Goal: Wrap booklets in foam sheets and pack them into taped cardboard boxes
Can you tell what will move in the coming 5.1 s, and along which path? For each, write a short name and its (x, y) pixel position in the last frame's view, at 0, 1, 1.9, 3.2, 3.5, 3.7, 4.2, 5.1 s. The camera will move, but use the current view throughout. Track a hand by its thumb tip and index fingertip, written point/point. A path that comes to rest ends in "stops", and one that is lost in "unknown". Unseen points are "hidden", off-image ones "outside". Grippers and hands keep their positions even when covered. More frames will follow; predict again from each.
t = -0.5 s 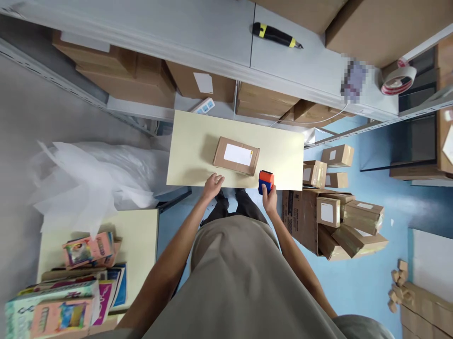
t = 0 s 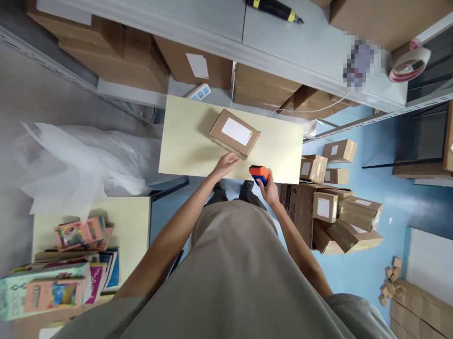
small cardboard box with white label: (234, 133) (234, 133) (234, 133) (239, 133) (246, 134) (251, 135) stops
orange and blue tape dispenser: (260, 175) (266, 175) (272, 174) (274, 170) (273, 171) (268, 171) (269, 173) (282, 144)
left hand: (242, 160)/(240, 154) (257, 171)/(254, 172) (236, 162)/(232, 163) (244, 145)/(242, 151) unknown
right hand: (257, 178)/(265, 174) (266, 181)/(267, 171) (269, 177)/(276, 174) (270, 175)/(276, 170) (269, 175)/(273, 171) (264, 176)/(268, 172) (267, 178)/(269, 174) (280, 150)/(282, 144)

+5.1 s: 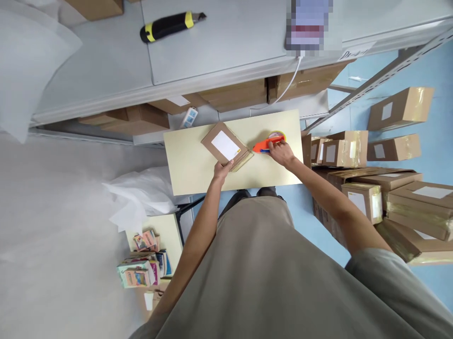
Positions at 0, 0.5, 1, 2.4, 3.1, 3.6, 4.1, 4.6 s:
small cardboard box with white label: (226, 147) (232, 152) (227, 158) (226, 167) (221, 168) stops
orange and blue tape dispenser: (269, 144) (253, 163) (244, 177) (266, 163) (242, 49) (226, 26) (230, 26) (230, 26)
left hand: (235, 159)/(230, 159) (229, 161)/(215, 145) (246, 153)/(226, 139) (247, 174)/(240, 152) (165, 90)/(165, 49) (158, 96)/(81, 27) (191, 172)/(135, 126) (213, 181)/(170, 155)
right hand: (267, 152)/(271, 143) (256, 166)/(252, 162) (246, 183)/(243, 180) (263, 166)/(271, 168) (232, 76)/(241, 52) (211, 46)/(216, 31) (195, 166)/(200, 145) (208, 175)/(211, 164)

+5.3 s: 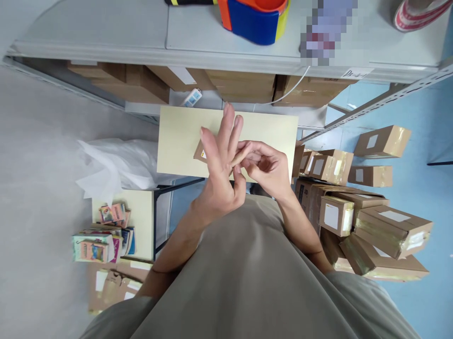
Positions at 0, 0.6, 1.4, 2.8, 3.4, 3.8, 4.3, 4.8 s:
left hand: (245, 166)/(199, 114) (272, 183)/(257, 151) (261, 178)/(259, 137) (191, 163)/(121, 105) (192, 157)/(116, 99) (201, 155)/(129, 86) (203, 151)/(137, 81) (205, 153)/(150, 92)
right hand: (237, 162)/(232, 148) (259, 166)/(250, 153) (258, 170)/(250, 146) (193, 158)/(195, 136) (188, 153)/(191, 129) (199, 149)/(198, 124) (217, 153)/(214, 130) (214, 159)/(218, 130)

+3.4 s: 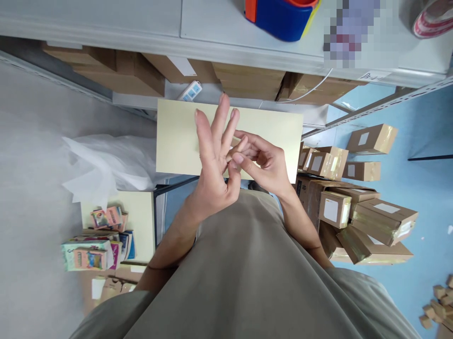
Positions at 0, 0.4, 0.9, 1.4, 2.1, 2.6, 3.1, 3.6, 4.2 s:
left hand: (245, 162)/(213, 106) (256, 160)/(228, 93) (258, 156)/(215, 83) (251, 157)/(208, 93) (208, 145)/(191, 123) (198, 157)/(195, 139) (201, 166)/(207, 156) (206, 148)/(203, 147) (212, 154)/(213, 156)
right hand: (233, 157)/(226, 130) (243, 153)/(233, 126) (256, 156)/(248, 131) (255, 162)/(249, 131) (248, 153)/(249, 146) (282, 154)/(288, 152) (239, 177)/(241, 170) (237, 160)/(247, 157) (237, 158)/(240, 161)

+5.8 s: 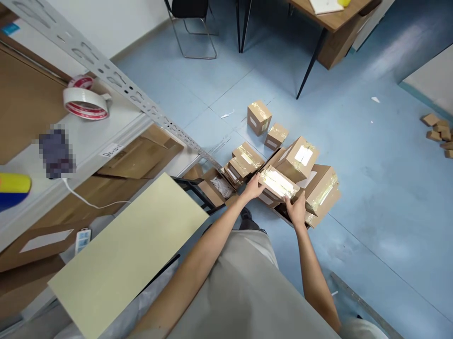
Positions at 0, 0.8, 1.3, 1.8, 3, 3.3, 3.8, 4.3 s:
left hand: (267, 184)/(262, 172) (207, 216)/(203, 203) (128, 334)/(128, 313) outside outside outside outside outside
right hand: (285, 195)/(299, 190) (232, 202)/(236, 200) (146, 307)/(164, 287) outside outside outside outside outside

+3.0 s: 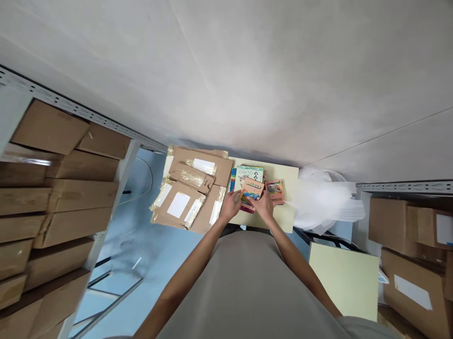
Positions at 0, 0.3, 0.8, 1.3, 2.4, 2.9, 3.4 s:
pale green book: (248, 181) (248, 182) (220, 186) (227, 201) outside outside outside
orange picture booklets: (252, 190) (252, 192) (242, 193) hidden (268, 210) stops
left hand: (240, 197)/(241, 191) (240, 190)/(236, 191) (214, 190)/(214, 192) (212, 206)/(217, 205) outside outside outside
right hand: (249, 197)/(259, 192) (250, 195)/(256, 192) (242, 195)/(247, 194) (254, 206)/(255, 201) outside outside outside

